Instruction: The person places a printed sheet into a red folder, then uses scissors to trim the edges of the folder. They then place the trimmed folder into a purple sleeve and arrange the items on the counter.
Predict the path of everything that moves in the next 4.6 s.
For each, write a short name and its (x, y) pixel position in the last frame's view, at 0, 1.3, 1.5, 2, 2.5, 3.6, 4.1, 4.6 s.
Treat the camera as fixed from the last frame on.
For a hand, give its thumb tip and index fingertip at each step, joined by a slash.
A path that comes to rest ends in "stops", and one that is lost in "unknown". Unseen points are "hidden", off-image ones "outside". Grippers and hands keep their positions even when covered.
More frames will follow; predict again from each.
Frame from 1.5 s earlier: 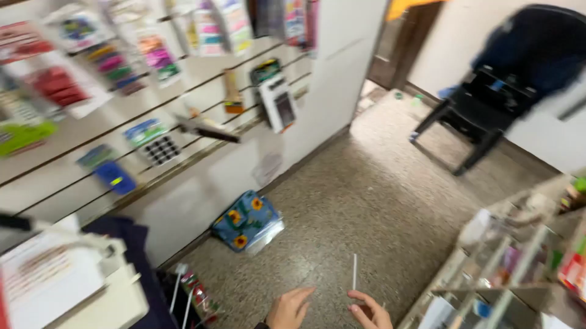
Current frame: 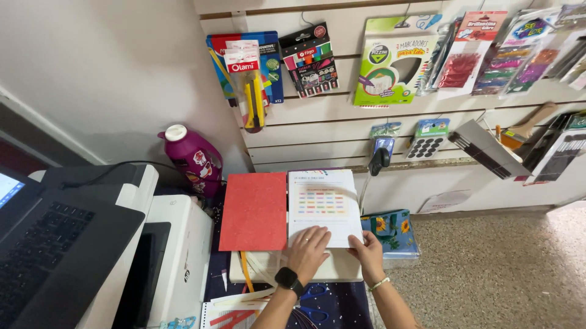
left hand: (328, 255)/(329, 232) (339, 256)/(342, 237) (338, 254)/(341, 240) (330, 231)/(331, 217) (347, 255)/(349, 238) (345, 241)/(342, 243) (348, 243)/(347, 243) (355, 253)/(355, 237)
right hand: (350, 236)/(355, 237) (362, 241)/(361, 234) (363, 240)/(362, 233) (363, 243)/(368, 231) (371, 238)/(366, 235) (363, 241)/(354, 243) (369, 237)/(354, 240) (361, 242)/(359, 247)

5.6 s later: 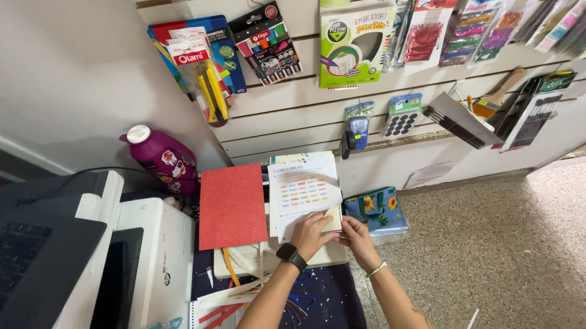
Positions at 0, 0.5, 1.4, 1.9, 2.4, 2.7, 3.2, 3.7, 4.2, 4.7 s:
stack of printed sheets: (305, 196) (304, 197) (303, 195) (303, 194) (303, 197) (303, 198) (301, 196) (301, 192) (300, 212) (309, 251)
left hand: (338, 232)/(334, 219) (328, 216)/(327, 216) (329, 238)/(331, 218) (333, 232)/(331, 221) (329, 218)/(328, 218) (331, 223)/(328, 222) (323, 216)/(323, 216) (317, 209)/(311, 201) (334, 239)/(336, 238) (286, 256)/(271, 235)
right hand: (342, 221)/(334, 218) (341, 225)/(335, 220) (338, 226)/(336, 222) (337, 226)/(337, 218) (338, 226)/(341, 221) (343, 215)/(331, 220) (332, 224)/(329, 228) (334, 223)/(335, 222) (322, 208)/(321, 205) (339, 256)/(330, 247)

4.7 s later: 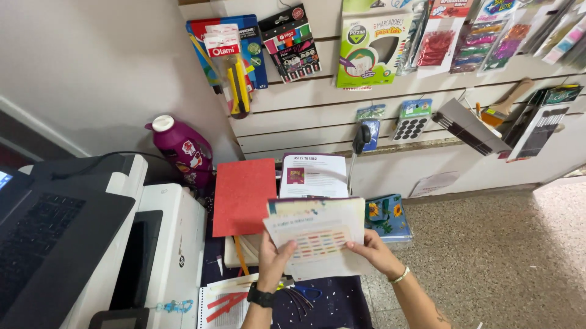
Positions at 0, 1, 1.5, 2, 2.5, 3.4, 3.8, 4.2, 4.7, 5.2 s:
red cover sheet: (244, 197) (243, 196) (287, 215) (313, 239) (308, 217) (301, 168) (299, 165) (288, 166) (275, 206) (271, 214)
stack of printed sheets: (318, 239) (343, 244) (339, 238) (357, 248) (345, 199) hidden hidden (327, 143) (315, 192) (313, 201)
left hand: (296, 243)/(282, 223) (254, 231)/(260, 208) (301, 256)/(309, 232) (288, 238)/(262, 218) (293, 239)/(276, 222) (268, 170)/(263, 160) (264, 171)/(248, 163) (282, 192)/(243, 186) (256, 224)/(257, 212) (251, 232)/(251, 219)
right hand: (346, 244)/(338, 237) (362, 245)/(359, 233) (339, 231)/(333, 222) (341, 232)/(334, 229) (335, 242)/(335, 234) (324, 171)/(322, 164) (321, 167)/(320, 165) (314, 190)/(316, 178) (313, 291)/(301, 276) (316, 281)/(305, 274)

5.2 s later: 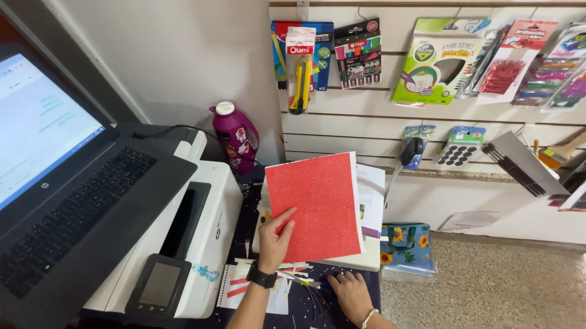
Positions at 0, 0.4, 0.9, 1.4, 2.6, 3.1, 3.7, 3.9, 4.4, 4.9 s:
red cover sheet: (314, 207) (294, 212) (275, 193) (296, 166) (340, 165) (338, 165) (333, 170) (334, 173) (308, 170) (320, 174)
stack of printed sheets: (357, 203) (340, 203) (321, 179) (338, 159) hidden hidden (376, 161) (380, 164) (357, 166) (371, 169)
blue-handled scissors: (325, 284) (331, 291) (384, 294) (373, 279) (388, 174) (383, 175) (396, 171) (398, 175) (380, 248) (373, 251)
left hand: (293, 221)/(295, 208) (275, 229)/(276, 216) (260, 213)/(261, 201) (278, 183)/(277, 169) (318, 167)/(314, 158) (317, 167)/(318, 165) (304, 169)/(286, 140) (316, 182)/(321, 165) (288, 184)/(287, 165) (301, 189)/(300, 171)
right hand: (338, 286)/(328, 278) (348, 293)/(338, 285) (380, 308)/(382, 296) (392, 276)/(381, 268) (364, 173)/(376, 166) (357, 171)/(368, 165) (359, 180)/(368, 171) (362, 182)/(371, 173) (380, 267)/(357, 265) (373, 266)/(357, 264)

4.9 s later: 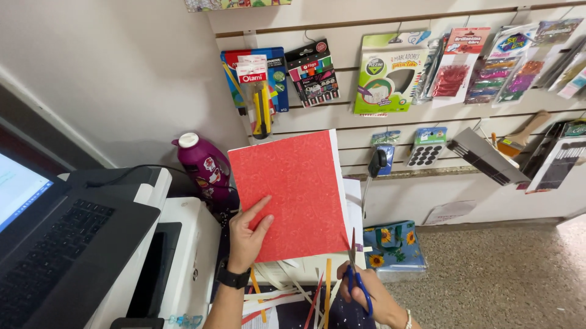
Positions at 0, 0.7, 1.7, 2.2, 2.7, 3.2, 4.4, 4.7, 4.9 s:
red cover sheet: (290, 196) (288, 194) (298, 199) (301, 202) (303, 206) (305, 210) (311, 218) (310, 218) (312, 222)
stack of printed sheets: (340, 185) (340, 183) (349, 186) (352, 185) (350, 180) (355, 178) hidden hidden hidden
blue-handled scissors: (353, 268) (355, 266) (357, 261) (358, 258) (360, 257) (363, 252) (365, 240) (364, 240) (365, 234)
left hand: (272, 215)/(269, 197) (272, 214)/(268, 197) (281, 217)/(278, 199) (282, 220)/(279, 201) (283, 222)/(280, 202) (285, 226)/(283, 208) (288, 232)/(288, 213) stops
right hand: (353, 287)/(340, 284) (349, 281)/(350, 287) (344, 272)/(346, 282) (342, 267)/(350, 283) (346, 269)/(349, 282) (345, 264)/(352, 278) (347, 252)/(340, 254) (342, 251)/(339, 252) (355, 248)/(352, 258)

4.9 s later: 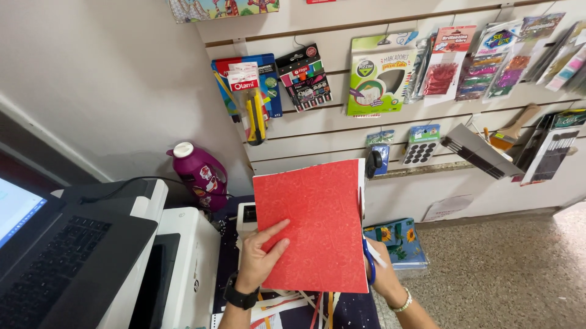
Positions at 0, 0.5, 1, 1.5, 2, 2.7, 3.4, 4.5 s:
red cover sheet: (311, 227) (314, 231) (317, 235) (319, 242) (320, 245) (271, 266) (241, 283) (259, 283)
blue-handled scissors: (364, 236) (366, 233) (369, 230) (372, 226) (374, 226) (309, 224) (268, 232) hidden
white paper strip: (374, 251) (376, 248) (379, 247) (381, 250) (384, 245) (328, 239) (292, 237) hidden
left hand: (289, 240)/(288, 221) (292, 242)/(290, 223) (294, 244)/(293, 224) (296, 247)/(296, 229) (297, 251)/(299, 232) (252, 281)/(249, 260) (225, 303)/(219, 283) (243, 302)/(237, 281)
right hand: (355, 250)/(353, 260) (356, 251)/(351, 257) (354, 246)/(353, 255) (358, 243)/(352, 248) (363, 241)/(362, 248) (306, 235)/(301, 236) (266, 241)/(262, 239) (311, 289)/(303, 293)

